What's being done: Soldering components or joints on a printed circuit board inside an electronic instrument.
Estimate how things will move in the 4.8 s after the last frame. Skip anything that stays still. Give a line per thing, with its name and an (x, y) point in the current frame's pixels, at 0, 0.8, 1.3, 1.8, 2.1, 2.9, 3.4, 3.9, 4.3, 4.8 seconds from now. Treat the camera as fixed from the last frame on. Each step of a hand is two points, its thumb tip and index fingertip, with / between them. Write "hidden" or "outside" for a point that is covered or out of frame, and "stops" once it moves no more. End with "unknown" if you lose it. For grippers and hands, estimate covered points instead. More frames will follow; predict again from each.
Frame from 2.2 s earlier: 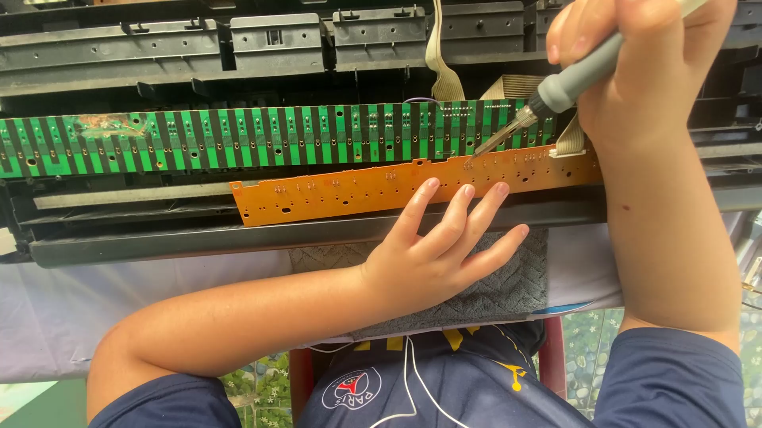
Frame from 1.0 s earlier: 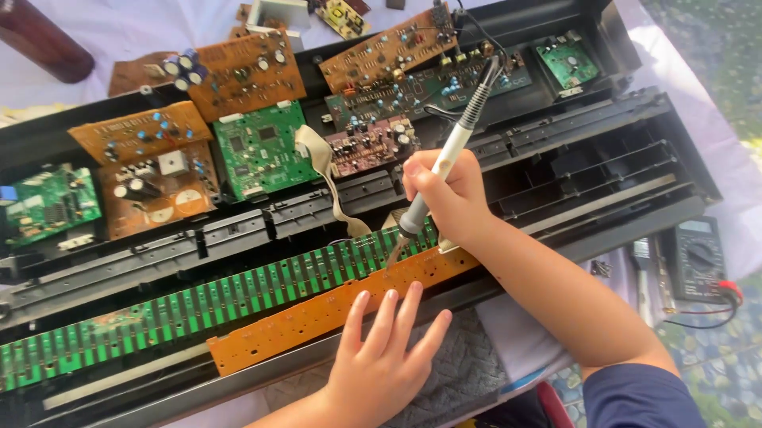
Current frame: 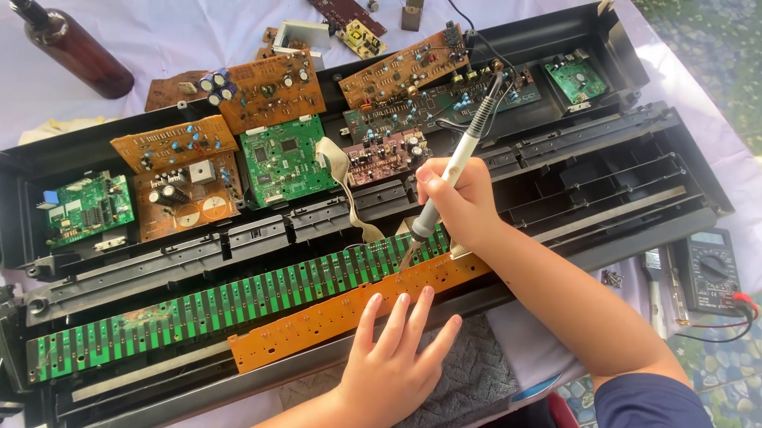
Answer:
right hand: (422, 174)/(428, 209) (422, 174)/(426, 208) (422, 174)/(426, 208) (423, 173)/(426, 208) (422, 173)/(425, 208) (423, 171)/(425, 206) (428, 168)/(432, 202) (430, 160)/(440, 200) (433, 159)/(452, 193) (440, 155)/(453, 189)

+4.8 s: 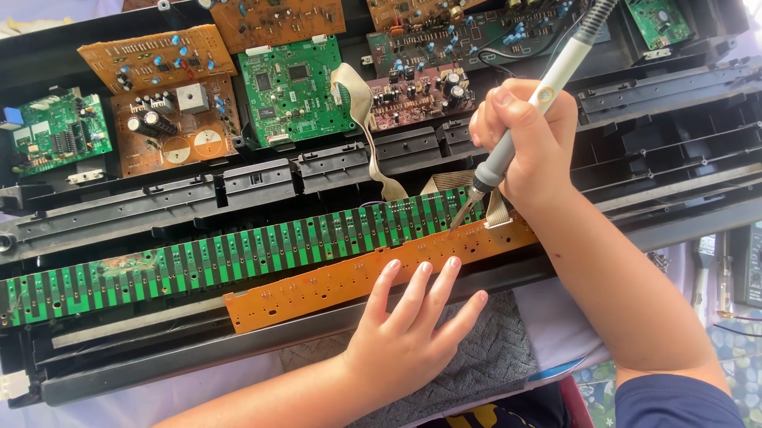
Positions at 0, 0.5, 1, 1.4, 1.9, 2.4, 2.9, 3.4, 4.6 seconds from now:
grey and white soldering iron: (523, 121) (536, 114) (544, 109) (553, 110) (552, 113) (548, 111) (561, 102) (543, 111) (551, 105)
right hand: (498, 97)/(506, 144) (508, 89)/(517, 137) (516, 86)/(534, 130) (525, 84)/(533, 128) (520, 96)/(533, 134) (517, 91)/(531, 131) (532, 87)/(544, 122) (512, 98)/(521, 133) (524, 87)/(530, 126)

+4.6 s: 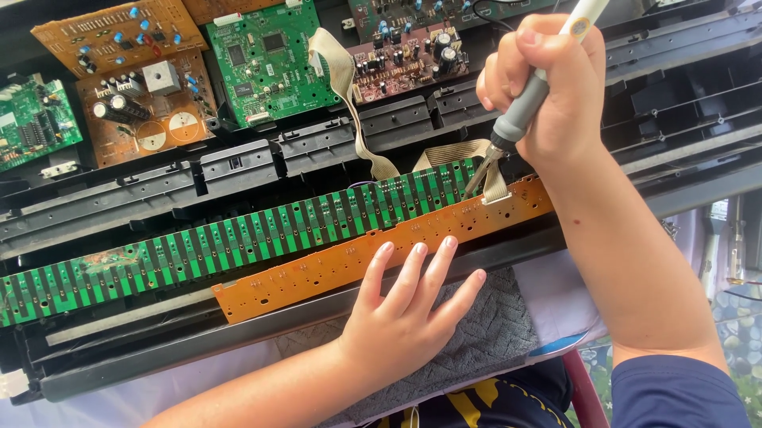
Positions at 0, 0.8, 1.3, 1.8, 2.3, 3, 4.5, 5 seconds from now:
right hand: (521, 44)/(528, 89) (524, 55)/(535, 94) (512, 54)/(524, 99) (526, 51)/(536, 89) (511, 53)/(519, 99) (524, 51)/(532, 90) (530, 50)/(539, 88) (511, 58)/(520, 102)

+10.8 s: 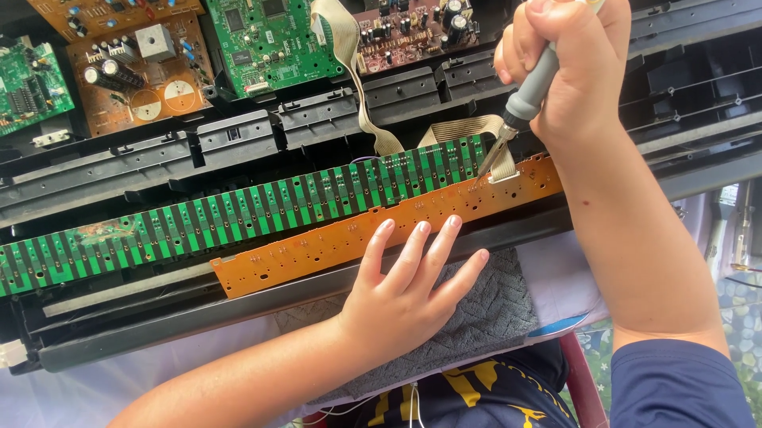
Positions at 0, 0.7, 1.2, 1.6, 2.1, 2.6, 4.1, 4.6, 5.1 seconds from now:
grey and white soldering iron: (564, 34) (555, 41) (571, 29) (556, 39) (572, 30) (562, 37) (557, 50) (677, 52) (670, 71)
right hand: (534, 22)/(542, 68) (523, 20)/(531, 71) (538, 22)/(553, 58) (524, 29)/(533, 73) (538, 28)/(556, 59) (532, 24)/(542, 70) (525, 43)/(536, 76) (670, 17)/(638, 73) (665, 26)/(628, 89)

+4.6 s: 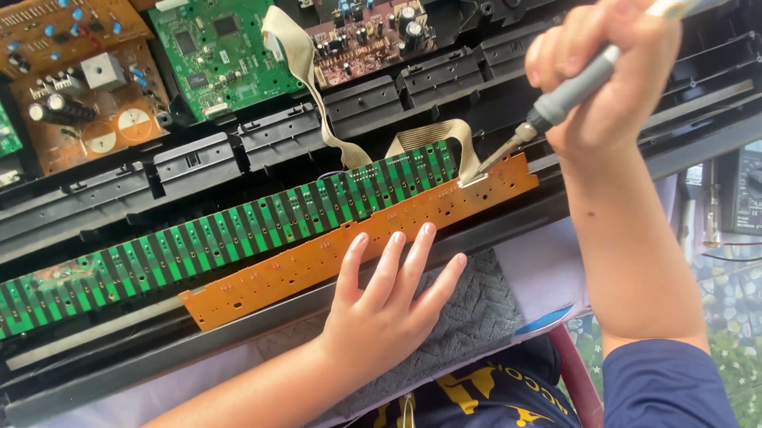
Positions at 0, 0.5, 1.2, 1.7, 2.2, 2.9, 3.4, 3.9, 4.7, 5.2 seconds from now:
grey and white soldering iron: (624, 45) (620, 64) (630, 54) (626, 61) (648, 55) (639, 60) (632, 64) (643, 59) (631, 62) (641, 55)
right hand: (613, 12)/(590, 68) (609, 21)/(583, 84) (616, 24)/(597, 82) (617, 30)/(592, 86) (635, 28)/(609, 78) unknown

